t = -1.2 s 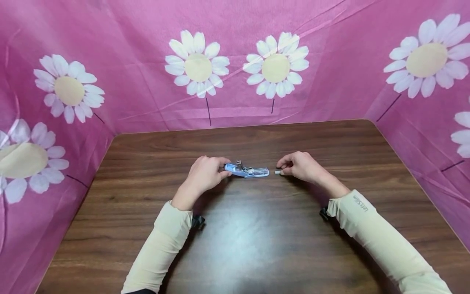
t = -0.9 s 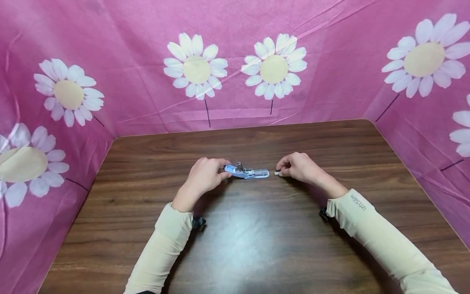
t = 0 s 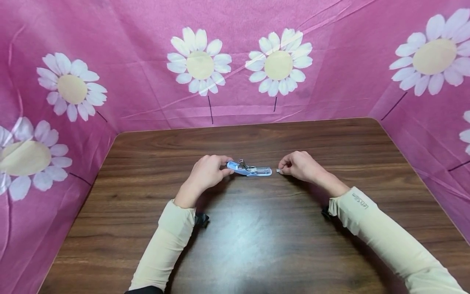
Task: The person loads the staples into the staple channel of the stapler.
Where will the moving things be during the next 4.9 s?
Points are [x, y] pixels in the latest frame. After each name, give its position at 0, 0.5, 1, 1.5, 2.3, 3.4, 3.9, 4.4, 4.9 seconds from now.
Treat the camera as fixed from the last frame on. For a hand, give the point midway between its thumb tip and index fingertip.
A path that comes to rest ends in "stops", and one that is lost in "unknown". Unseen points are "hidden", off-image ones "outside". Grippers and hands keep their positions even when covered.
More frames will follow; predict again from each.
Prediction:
short silver staple strip: [280, 171] [281, 163] [276, 156] [274, 153] [269, 157] [261, 161] [259, 163] [259, 166] [258, 168]
right hand: [286, 171] [287, 165] [282, 156] [278, 153] [272, 156] [265, 160] [264, 162] [263, 165] [263, 168]

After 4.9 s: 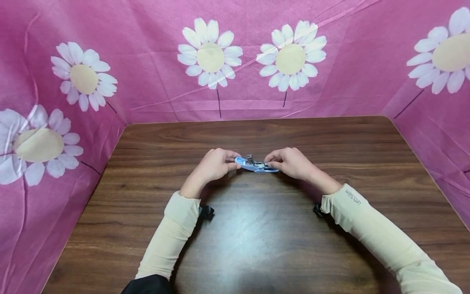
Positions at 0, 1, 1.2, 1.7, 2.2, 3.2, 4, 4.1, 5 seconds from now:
right hand: [272, 164] [270, 165] [270, 165] [270, 166] [269, 166] [275, 165] [281, 165] stops

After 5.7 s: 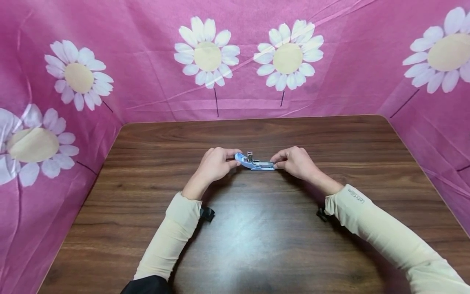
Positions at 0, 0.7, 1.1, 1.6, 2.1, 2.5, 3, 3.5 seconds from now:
small light blue stapler: [254, 163] [257, 162] [260, 162] [262, 161] [264, 162] stops
left hand: [247, 159] [253, 153] [258, 153] [263, 157] [266, 159] [268, 159] stops

